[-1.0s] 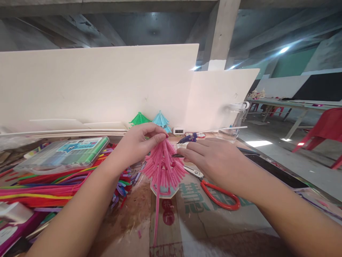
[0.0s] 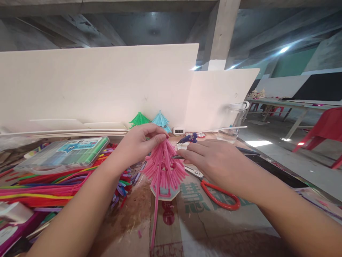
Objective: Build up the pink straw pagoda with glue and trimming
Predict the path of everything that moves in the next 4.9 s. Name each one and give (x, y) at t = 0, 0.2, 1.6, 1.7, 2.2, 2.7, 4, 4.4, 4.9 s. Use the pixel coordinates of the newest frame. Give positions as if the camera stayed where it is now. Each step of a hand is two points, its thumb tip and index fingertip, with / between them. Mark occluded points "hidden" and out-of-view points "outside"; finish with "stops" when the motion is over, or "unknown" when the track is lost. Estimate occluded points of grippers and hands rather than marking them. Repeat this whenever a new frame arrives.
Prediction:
long pink straw: (156, 203) (156, 203) (164, 204) (167, 205) (169, 205) (168, 205) (176, 202) (170, 201) (165, 197)
small metal craft tool: (179, 157) (181, 157) (181, 154) (182, 153) (181, 153) (180, 152) (181, 148) (181, 146) (188, 145)
left hand: (167, 135)/(167, 140) (167, 135)/(166, 140) (165, 131)/(161, 137) (164, 132)/(162, 138) (165, 132)/(162, 138) (164, 133)/(162, 139) (163, 129)/(158, 136) (162, 128)/(159, 134) (164, 132)/(162, 137)
right hand: (196, 158)/(180, 156) (192, 158)/(181, 154) (192, 155)/(182, 152) (192, 155)/(183, 152) (194, 155)/(184, 152) (192, 155)/(182, 151) (191, 148)/(182, 147) (188, 147)/(181, 142) (193, 146)/(190, 143)

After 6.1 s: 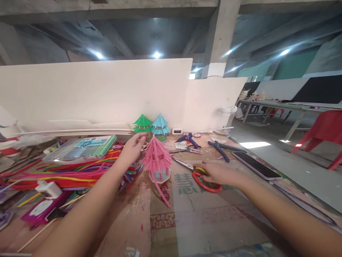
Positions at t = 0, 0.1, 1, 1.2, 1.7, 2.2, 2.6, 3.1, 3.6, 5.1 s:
pink straw pagoda: (157, 160) (157, 160) (156, 160) (156, 160) (158, 160) (158, 157) (158, 154) (154, 149) (156, 150) (160, 153)
long pink straw: (159, 188) (159, 188) (142, 183) (141, 183) (143, 183) (140, 180) (138, 176) (137, 174) (128, 177) (138, 177)
red and yellow scissors: (198, 173) (197, 173) (196, 164) (196, 161) (199, 162) (200, 161) (194, 167) (194, 171) (191, 171) (190, 172)
left hand: (147, 138)/(148, 136) (139, 147)/(142, 143) (140, 163)/(144, 155) (141, 158)/(143, 150) (151, 173)/(155, 168) unknown

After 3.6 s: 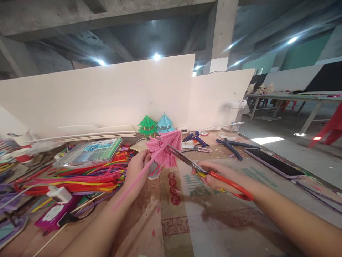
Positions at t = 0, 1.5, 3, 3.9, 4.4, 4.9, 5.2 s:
pink straw pagoda: (164, 151) (168, 154) (175, 158) stops
long pink straw: (136, 180) (147, 179) (172, 186) stops
red and yellow scissors: (204, 171) (202, 173) (214, 166) stops
left hand: (151, 154)/(155, 157) (155, 157)/(159, 160) (170, 170)/(172, 174) (170, 171)/(174, 174) (169, 170)/(172, 174) (159, 167)/(160, 173) (170, 142)/(167, 130)
right hand: (204, 178)/(196, 177) (196, 171)/(195, 179) (198, 143)/(196, 139) (177, 152)/(171, 143) (175, 153)/(170, 145) (177, 149)/(172, 145) (178, 143)/(169, 145)

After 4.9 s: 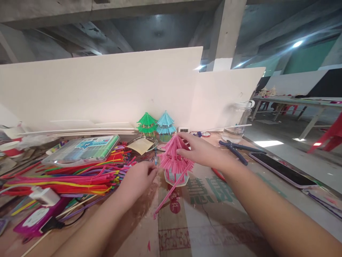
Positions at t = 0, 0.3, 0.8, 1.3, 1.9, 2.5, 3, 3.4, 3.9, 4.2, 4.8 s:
left hand: (158, 169)/(159, 175) (172, 143)/(168, 129) (178, 155)/(177, 128) (177, 150)/(181, 128) (178, 141)/(179, 133) (174, 136)/(176, 138) (172, 134)/(174, 140) (176, 141)/(174, 140) (176, 136)/(174, 143) stops
right hand: (179, 151)/(174, 146) (181, 145)/(170, 146) (182, 149)/(169, 141) (186, 147)/(172, 140) (187, 143)/(182, 147) (179, 146)/(184, 149) (183, 137)/(187, 147) (184, 138)/(181, 142) (187, 141)/(188, 146) (181, 152)/(186, 149) (180, 154)/(180, 147)

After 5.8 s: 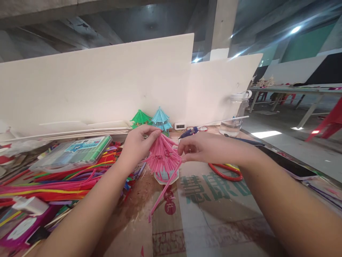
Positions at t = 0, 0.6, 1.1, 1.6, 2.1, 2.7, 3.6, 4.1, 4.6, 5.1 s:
long pink straw: (165, 188) (171, 169) (174, 161) (163, 135) (168, 131) (190, 180) (187, 179) (164, 126) (153, 125) (155, 129)
left hand: (160, 130)/(161, 134) (158, 127)/(158, 126) (175, 137)/(171, 144) (160, 124)/(157, 133) (166, 123)/(164, 126) (162, 133)/(161, 135) (162, 128)/(158, 127) (165, 124)/(168, 133) (161, 129)/(159, 130) (160, 130)/(155, 142)
right hand: (184, 157)/(183, 159) (176, 141)/(180, 145) (172, 132)/(173, 139) (166, 137)/(172, 151) (172, 136)/(175, 146) (176, 154)/(181, 162) (175, 152)/(179, 160) (175, 141)/(184, 151) (193, 140)/(198, 135) (189, 131)/(191, 129)

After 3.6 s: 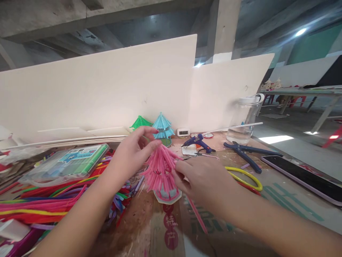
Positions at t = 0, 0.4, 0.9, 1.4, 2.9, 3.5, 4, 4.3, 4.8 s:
long pink straw: (192, 205) (163, 138) (152, 135) (153, 140) (155, 146) (151, 137) stops
blue hot glue gun: (197, 141) (197, 141) (196, 142) (195, 134) (217, 133) (200, 157) (195, 163) stops
left hand: (161, 139)/(158, 137) (163, 138)/(168, 147) (161, 140)/(159, 140) (160, 141)/(154, 155) (159, 154)/(158, 158) (155, 143)/(150, 153) stops
right hand: (177, 168)/(182, 178) (176, 159)/(188, 168) (198, 148)/(203, 143) (193, 139)/(195, 137) (204, 148)/(197, 152) (184, 171)/(184, 158) (181, 177)/(187, 165) stops

